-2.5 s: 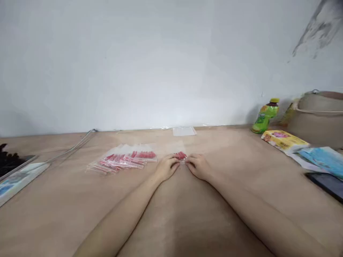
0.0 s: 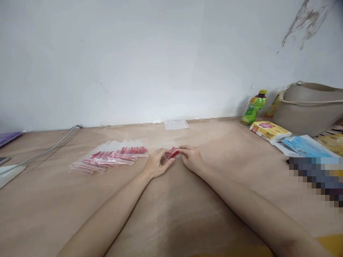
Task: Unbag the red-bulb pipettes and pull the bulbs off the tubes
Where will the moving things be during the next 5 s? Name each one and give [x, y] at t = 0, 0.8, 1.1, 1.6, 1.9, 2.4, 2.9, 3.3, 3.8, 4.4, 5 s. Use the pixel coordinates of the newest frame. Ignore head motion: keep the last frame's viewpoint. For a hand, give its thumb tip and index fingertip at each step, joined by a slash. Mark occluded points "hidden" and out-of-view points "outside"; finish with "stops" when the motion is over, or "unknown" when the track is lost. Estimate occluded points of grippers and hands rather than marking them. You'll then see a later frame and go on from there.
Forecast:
bunch of three red-bulb pipettes: hidden hidden hidden hidden hidden [178, 155] [181, 151] [194, 141] [184, 150] [180, 153] [179, 153]
left hand: [173, 159]/[173, 153] [169, 160]/[173, 151] [172, 161]/[172, 151] [172, 161]/[171, 152] [173, 161]/[171, 153] [173, 161]/[171, 153] [171, 160]/[169, 152] [167, 157]/[162, 151] [167, 158]/[162, 148] [167, 157]/[162, 148] [162, 153]/[158, 147]
right hand: [183, 154]/[175, 151] [178, 157]/[181, 156] [177, 157]/[178, 152] [178, 158]/[179, 154] [179, 156]/[179, 154] [179, 156]/[180, 155] [183, 152]/[184, 149] [196, 140]/[198, 139] [188, 154]/[183, 155] [185, 154]/[180, 154] [181, 158]/[177, 156]

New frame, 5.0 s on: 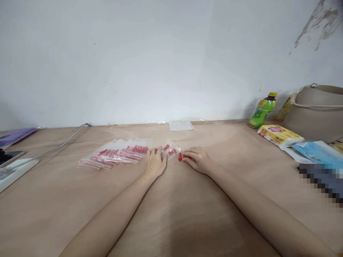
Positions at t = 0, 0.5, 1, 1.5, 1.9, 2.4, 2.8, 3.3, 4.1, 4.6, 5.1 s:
clear zip bag: [171, 151] [171, 152] [164, 179] [165, 182] [169, 181] [167, 179] [159, 174] [159, 174] [159, 173] [160, 177] [205, 137]
pair of red-bulb pipettes: [171, 151] [170, 152] [164, 175] [168, 180] [175, 179] [180, 171] [207, 136] [193, 146] [195, 152] [192, 156] [190, 147]
left hand: [166, 154]/[163, 147] [163, 158]/[167, 149] [152, 179]/[160, 166] [160, 187]/[167, 172] [163, 190]/[168, 171] [159, 190]/[164, 170] [155, 180]/[154, 165] [154, 174]/[156, 165] [154, 174]/[155, 164] [153, 168]/[155, 166] [153, 155]/[152, 148]
right hand: [185, 159]/[181, 157] [184, 148]/[178, 147] [173, 175]/[171, 173] [174, 185]/[174, 180] [178, 186]/[176, 180] [181, 173]/[182, 170] [210, 137]/[208, 134] [196, 154]/[190, 153] [195, 152]/[195, 151] [185, 159]/[185, 158] [211, 135]/[212, 135]

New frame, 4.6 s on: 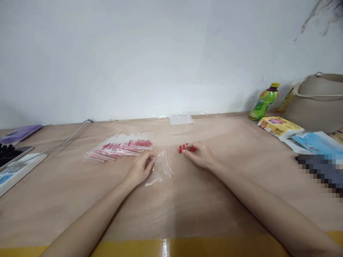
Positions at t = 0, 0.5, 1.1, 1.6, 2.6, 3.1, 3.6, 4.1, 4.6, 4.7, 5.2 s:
clear zip bag: [161, 168] [204, 129] [210, 135] stops
clear zip bag: [142, 141] [144, 142] [144, 141] [147, 140] [161, 149] [161, 148] [161, 148] [163, 155] [166, 161] stops
pair of red-bulb pipettes: [192, 148] [189, 140] stops
left hand: [154, 160]/[156, 158] [153, 148]/[153, 142] [149, 149]/[151, 146] [150, 149]/[153, 146] [167, 161]/[167, 160] [166, 158]/[167, 160] [164, 158]/[166, 160] [161, 156]/[163, 156] [164, 167]/[167, 156] [165, 167]/[168, 155] [166, 165]/[170, 153]
right hand: [185, 151]/[185, 150] [210, 127]/[212, 127] [204, 145]/[202, 137] [179, 145]/[177, 142] [175, 159]/[174, 159] [171, 157]/[170, 160] [169, 159]/[168, 162] [171, 166]/[171, 167] [177, 158]/[177, 157] [176, 160]/[177, 158] [173, 165]/[170, 160]

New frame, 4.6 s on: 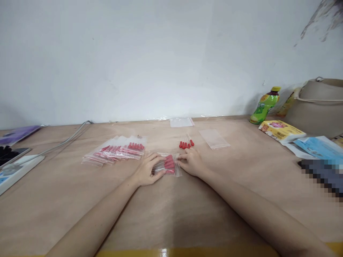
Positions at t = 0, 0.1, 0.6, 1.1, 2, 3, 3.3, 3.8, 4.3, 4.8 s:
bunch of three red-bulb pipettes: hidden hidden hidden [170, 160] [177, 157] [196, 141] stops
right hand: [177, 162]/[177, 160] [176, 163]/[177, 162] [173, 168]/[171, 163] unknown

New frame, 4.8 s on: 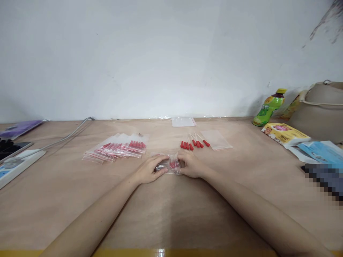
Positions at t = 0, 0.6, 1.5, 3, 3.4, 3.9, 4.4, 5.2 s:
clear zip bag: [169, 164] [171, 162] [171, 161] [215, 127] [214, 137] [217, 139] stops
clear zip bag: [137, 143] [137, 143] [137, 143] [137, 143] [139, 143] [160, 148] [167, 149] [168, 152]
pair of red-bulb pipettes: [174, 164] [195, 141] [205, 141] [204, 145] stops
left hand: [167, 170]/[171, 158] [166, 168]/[169, 157] [166, 168]/[169, 157] [147, 155]/[147, 145] [145, 152]/[148, 146] [166, 159]/[167, 153] [170, 156]/[171, 158] [165, 153]/[166, 155]
right hand: [175, 170]/[176, 166] [197, 139]/[197, 136] [203, 138]/[201, 137] [226, 129]/[225, 128] [217, 144]/[220, 146] [187, 156]/[188, 155] [176, 157]/[174, 158] [171, 162]/[171, 165]

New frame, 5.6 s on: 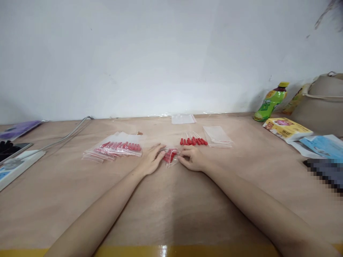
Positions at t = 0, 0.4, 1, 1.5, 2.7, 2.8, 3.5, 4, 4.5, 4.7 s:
clear zip bag: [168, 156] [171, 157] [170, 157] [169, 157] [169, 157] [169, 157] [169, 157] [170, 157] [173, 162] [173, 161]
bunch of red-bulb pipettes: hidden [172, 155] [172, 155] [171, 155] [171, 155] [171, 155] [175, 154] [185, 146] [191, 128] [177, 137]
left hand: [164, 152]/[166, 148] [170, 163]/[172, 151] [169, 162]/[169, 149] [167, 162]/[170, 150] [168, 162]/[170, 150] [168, 162]/[170, 149] [168, 162]/[169, 149] [168, 162]/[170, 149] [171, 169]/[176, 158] [171, 170]/[176, 159]
right hand: [179, 158]/[181, 162] [179, 155]/[177, 155] [176, 161]/[177, 157] [174, 161]/[173, 153] [173, 161]/[175, 156] [173, 160]/[174, 156] [176, 161]/[176, 159] [186, 148]/[186, 146] [189, 128]/[188, 128] [176, 138]/[173, 139]

